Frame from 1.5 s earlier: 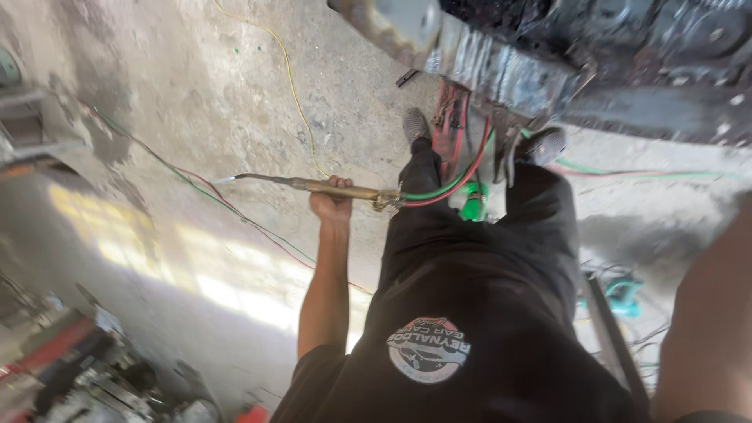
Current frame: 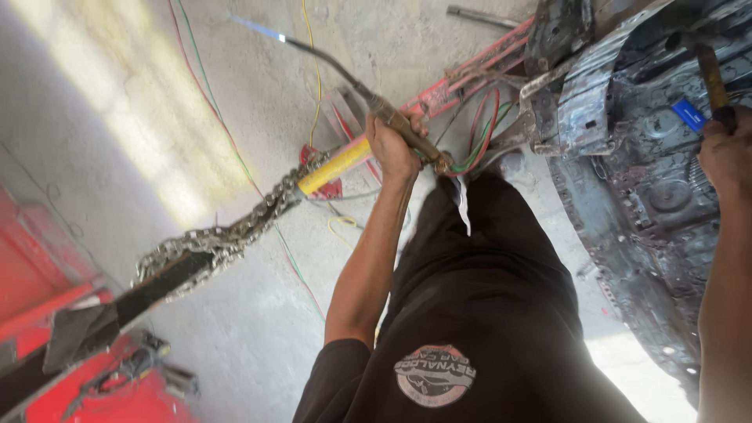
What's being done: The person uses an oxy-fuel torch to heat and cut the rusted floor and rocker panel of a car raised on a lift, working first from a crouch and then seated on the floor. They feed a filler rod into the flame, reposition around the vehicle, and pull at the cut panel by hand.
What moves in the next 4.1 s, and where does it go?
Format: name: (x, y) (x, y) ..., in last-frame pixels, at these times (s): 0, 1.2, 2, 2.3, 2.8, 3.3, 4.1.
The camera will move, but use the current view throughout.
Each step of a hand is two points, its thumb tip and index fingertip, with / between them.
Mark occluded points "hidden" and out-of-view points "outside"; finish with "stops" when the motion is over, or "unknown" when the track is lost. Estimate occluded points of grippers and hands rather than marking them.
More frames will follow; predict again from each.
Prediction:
brass oxy-fuel torch with hoses: (394, 120) hidden hidden hidden (347, 152) (359, 144) (350, 161)
yellow-handled hammer: (710, 73) hidden hidden hidden outside outside outside
left hand: (378, 114)/(392, 111) (323, 123)/(329, 132) (328, 128)/(332, 136) (334, 126)/(336, 134) (330, 130)/(335, 140) (348, 125)/(356, 131) (338, 142)/(346, 149)
right hand: (710, 119)/(715, 116) (609, 36)/(621, 13) (598, 31)/outside (599, 39)/outside (601, 30)/outside (609, 15)/outside outside

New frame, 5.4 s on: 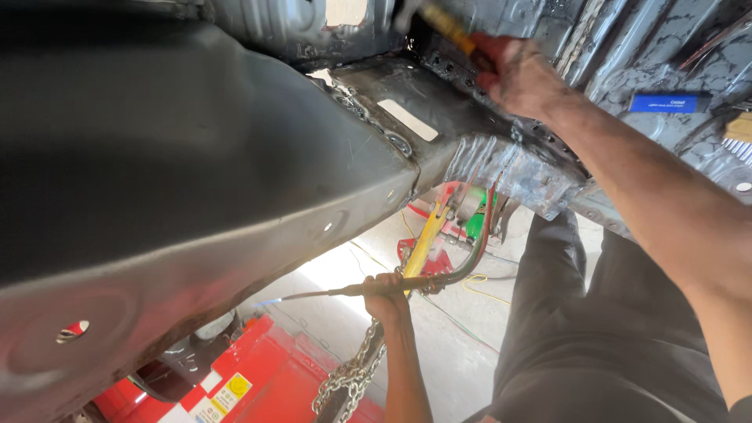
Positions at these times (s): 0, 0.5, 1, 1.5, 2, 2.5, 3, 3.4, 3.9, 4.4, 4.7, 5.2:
brass oxy-fuel torch with hoses: (382, 287) (381, 285) (382, 284) (382, 280) (382, 280) (383, 280) (385, 280) (387, 282) (386, 292) (397, 269) (389, 265) (448, 246)
yellow-handled hammer: (451, 31) (443, 34) (457, 19) (449, 42) (450, 33) (464, 33) (447, 35) (440, 55) (541, 43) (514, 120) stops
left hand: (366, 278)/(374, 282) (367, 279)/(373, 279) (368, 276)/(374, 278) (367, 273)/(374, 276) (368, 273)/(374, 277) (369, 274)/(375, 275) (370, 273)/(377, 275) (373, 277)/(380, 278) (371, 285)/(378, 283) (385, 264)/(391, 260) (374, 254)/(379, 256) (446, 229)/(447, 240)
right hand: (484, 78)/(480, 34) (490, 52)/(480, 37) (488, 44)/(488, 34) (484, 59)/(475, 39) (479, 57)/(472, 38) (479, 61)/(478, 44) (483, 57)/(497, 63) (502, 60)/(469, 43) (586, 68)/(576, 35) (472, 315)/(449, 271) (429, 324)/(422, 278) (455, 319)/(461, 283)

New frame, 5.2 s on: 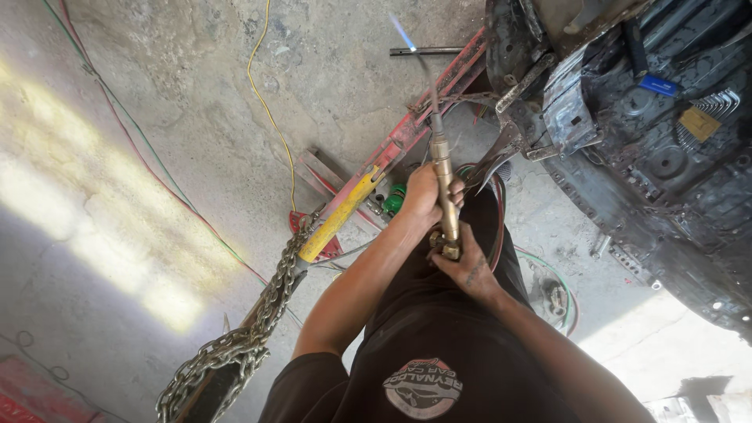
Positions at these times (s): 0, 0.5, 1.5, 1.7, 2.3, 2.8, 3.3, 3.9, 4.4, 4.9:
brass oxy-fuel torch with hoses: (444, 179) (491, 194) (537, 173) (532, 165) (487, 156) (440, 108) (424, 102) (412, 142) (379, 125) (376, 133)
thin metal filler rod: hidden hidden hidden hidden hidden hidden outside (352, 20) (381, 22) (379, 30)
left hand: (443, 164)/(444, 174) (486, 172)/(491, 175) unknown
right hand: (432, 258)/(443, 221) (493, 272)/(492, 236) (550, 254)/(538, 227) (547, 246)/(535, 222) (486, 228)/(497, 183) (422, 162)/(449, 137) (388, 156)/(420, 140) (360, 173)/(392, 169) (311, 147)/(357, 146) (318, 160)/(357, 154)

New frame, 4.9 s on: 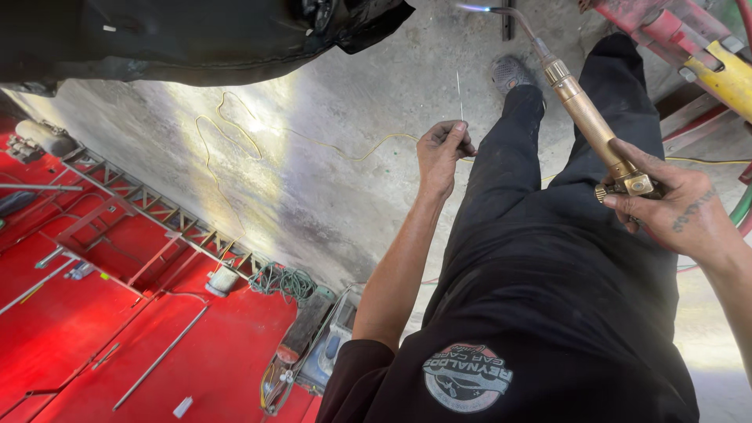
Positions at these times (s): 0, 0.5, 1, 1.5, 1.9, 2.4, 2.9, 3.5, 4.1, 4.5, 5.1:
brass oxy-fuel torch with hoses: (583, 113) (586, 114) (572, 113) (534, 106) (498, 94) stops
thin metal filler rod: (461, 108) (473, 105) (462, 101) (445, 92) (432, 63) (439, 73) (433, 71) (425, 54) (424, 48) stops
left hand: (460, 124)/(466, 128) (470, 121)/(476, 123) (463, 117)/(467, 120) (447, 100)/(452, 104) (440, 83)/(444, 88) (441, 95)/(446, 96) (439, 92)/(441, 95) (430, 74)/(432, 80) (429, 67)/(432, 72) (426, 61)/(430, 65) (426, 58)/(431, 61)
right hand: (607, 201)/(611, 141) (616, 201)/(617, 144) (600, 205)/(602, 148) (565, 192)/(563, 137) (529, 164)/(523, 123) (521, 165)/(516, 124) (523, 170)/(520, 128) stops

